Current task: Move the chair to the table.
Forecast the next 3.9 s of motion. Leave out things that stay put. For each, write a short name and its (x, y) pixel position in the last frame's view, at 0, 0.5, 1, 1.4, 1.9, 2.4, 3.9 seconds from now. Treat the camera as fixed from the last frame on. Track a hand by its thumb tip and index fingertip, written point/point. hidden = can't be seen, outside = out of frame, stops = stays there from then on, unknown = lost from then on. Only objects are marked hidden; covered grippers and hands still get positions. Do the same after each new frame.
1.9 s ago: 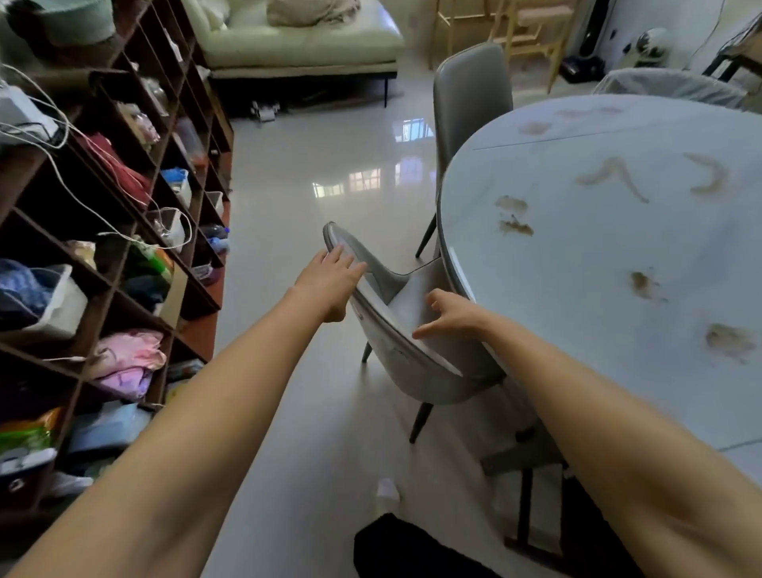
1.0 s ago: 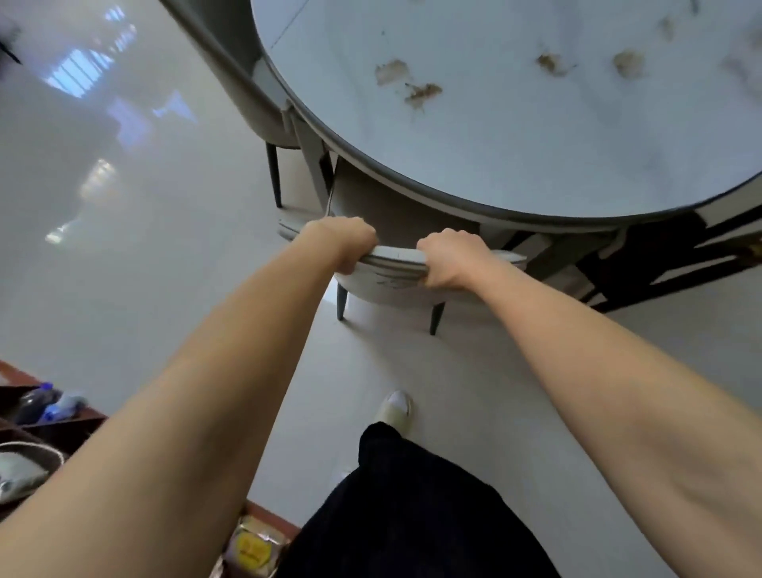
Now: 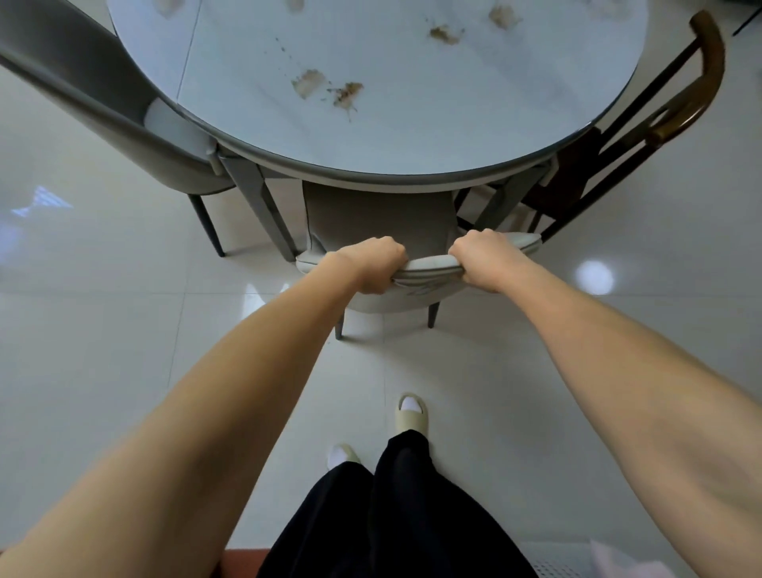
light grey padded chair: (393, 253) (391, 246) (401, 249) (412, 233) (401, 237) (400, 227) (407, 225)
left hand: (386, 274)/(393, 276) (357, 263)/(366, 259) (366, 261)/(379, 256) (373, 241)/(382, 239) (357, 239)/(369, 238) (353, 229)/(365, 225) (357, 230)/(370, 228)
right hand: (466, 263)/(459, 260) (434, 261)/(441, 248) (455, 256)/(454, 253) (467, 225)/(457, 230) (449, 228)/(441, 234) (460, 224)/(442, 225) (468, 229)/(454, 230)

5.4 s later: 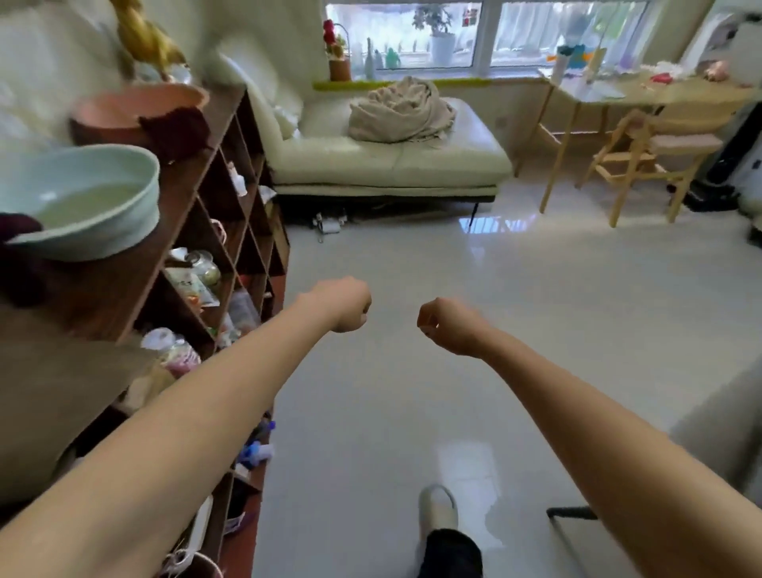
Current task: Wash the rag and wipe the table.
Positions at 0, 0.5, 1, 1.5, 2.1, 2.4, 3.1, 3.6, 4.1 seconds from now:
dark red rag: (17, 256) (17, 256) outside outside outside outside (35, 234) (42, 249) (49, 245)
left hand: (360, 310)/(354, 314) (177, 201)/(167, 190) outside outside outside outside (38, 212)/outside (53, 236)/(22, 232) (56, 225)/outside
right hand: (429, 323)/(421, 328) (256, 196)/(259, 207) (45, 184)/(28, 189) outside outside outside (49, 217)/(15, 209) (65, 231)/(30, 233) (40, 216)/(35, 213)

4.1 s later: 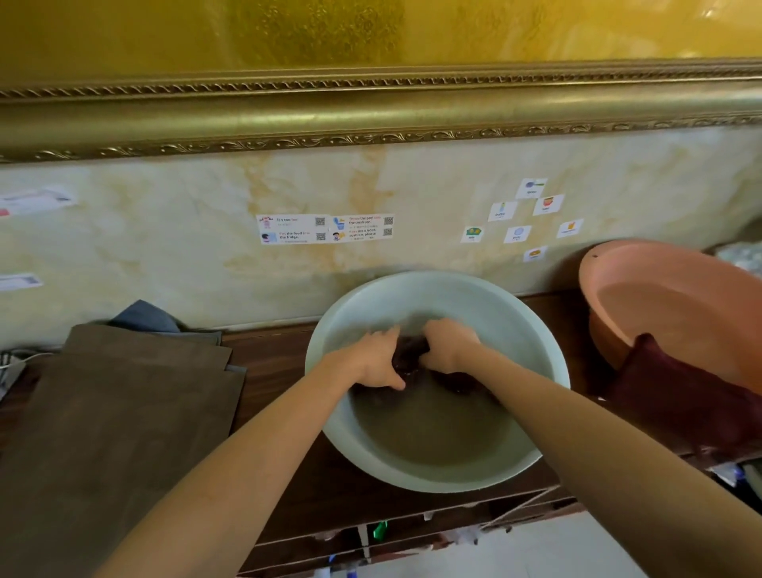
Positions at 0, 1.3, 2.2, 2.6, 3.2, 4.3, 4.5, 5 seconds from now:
dark red rag: (413, 358) (419, 326) (432, 331) (436, 340) (448, 326) (132, 428) outside hidden
left hand: (407, 382)/(400, 319) (440, 304)/(434, 303) (434, 363)/(428, 350) (433, 353)/(423, 346) (434, 330)/(434, 317) outside/(18, 395) outside unknown
right hand: (423, 353)/(426, 345) (467, 330)/(442, 285) (430, 342)/(423, 304) (440, 354)/(450, 349) (441, 354)/(445, 338) (68, 356)/(88, 398) outside unknown

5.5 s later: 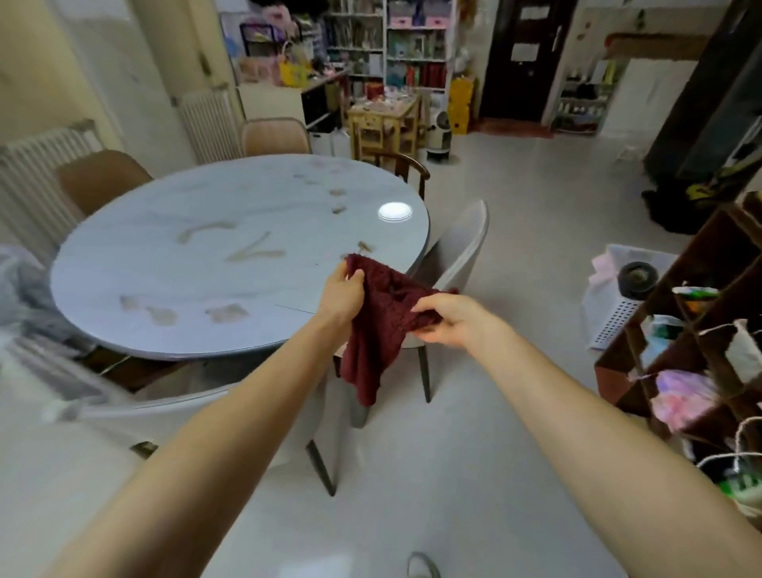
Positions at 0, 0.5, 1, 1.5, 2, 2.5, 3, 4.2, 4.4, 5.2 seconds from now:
dark red rag: (381, 319) (343, 284) (316, 281) (283, 287) (296, 302) (268, 289) (257, 294) (388, 253) (384, 258) (366, 250)
left hand: (358, 273)/(371, 264) (270, 256)/(277, 267) (236, 264)/(250, 257) (225, 269)/(198, 287) (252, 285)/(288, 275) (249, 246)/(264, 261) (242, 248)/(248, 251) (372, 245)/(370, 233) (360, 247)/(350, 240) (318, 251)/(306, 246)
right hand: (413, 320)/(409, 305) (386, 253)/(379, 257) (380, 233)/(361, 236) (324, 250)/(347, 256) (321, 243)/(334, 252) (264, 263)/(251, 267) (257, 277)/(262, 274) (395, 242)/(399, 230) (377, 252)/(383, 236) (353, 245)/(359, 234)

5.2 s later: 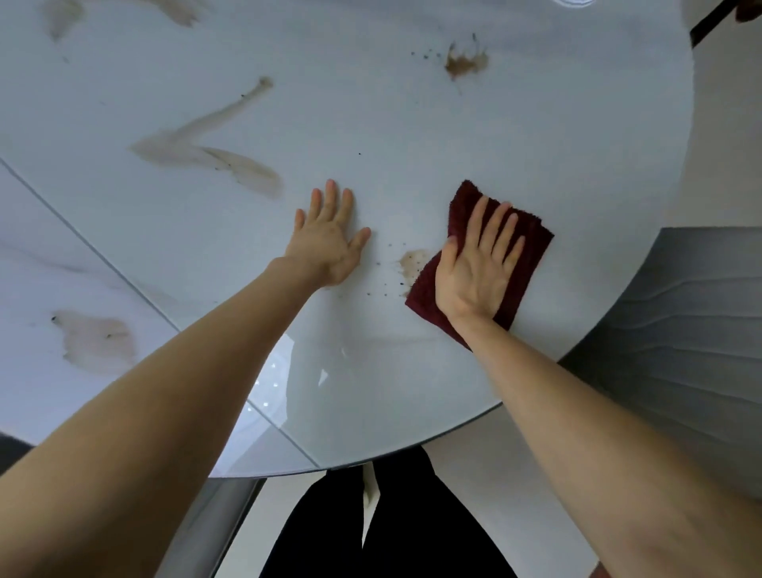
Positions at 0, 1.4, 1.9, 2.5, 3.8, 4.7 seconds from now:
dark red rag: (480, 265) (400, 310) (370, 153) (309, 159) (266, 193) (172, 134)
left hand: (366, 227)/(345, 187) (295, 185)/(290, 157) (275, 144)/(275, 120) (219, 141)/(213, 116) (142, 193)/(97, 172) (117, 195)/(96, 159)
right hand: (457, 239)/(487, 204) (350, 303)/(385, 250) (341, 134)/(365, 96) (285, 170)/(260, 137) (241, 163)/(281, 135) (133, 129)/(109, 97)

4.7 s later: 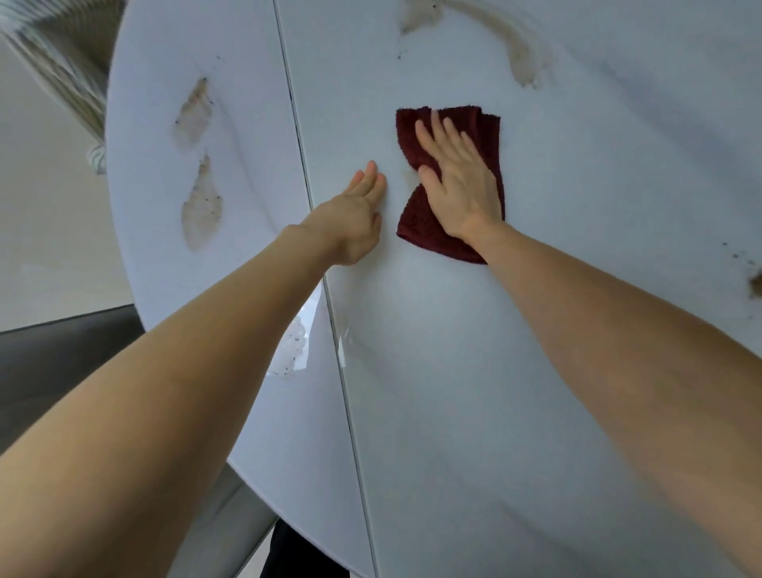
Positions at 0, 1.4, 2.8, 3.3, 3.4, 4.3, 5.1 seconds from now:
dark red rag: (450, 185) (420, 460) (404, 184) (457, 360) (473, 400) (400, 523) (310, 365)
left hand: (372, 213)/(375, 168) (367, 301)/(376, 264) (339, 177)/(334, 141) (386, 349)/(387, 293) (399, 396)/(404, 336) (356, 414)/(366, 356) (272, 255)/(278, 217)
right hand: (425, 165)/(424, 123) (415, 422)/(467, 403) (378, 187)/(364, 151) (427, 373)/(409, 324) (446, 411)/(424, 358) (369, 508)/(413, 460) (276, 348)/(321, 304)

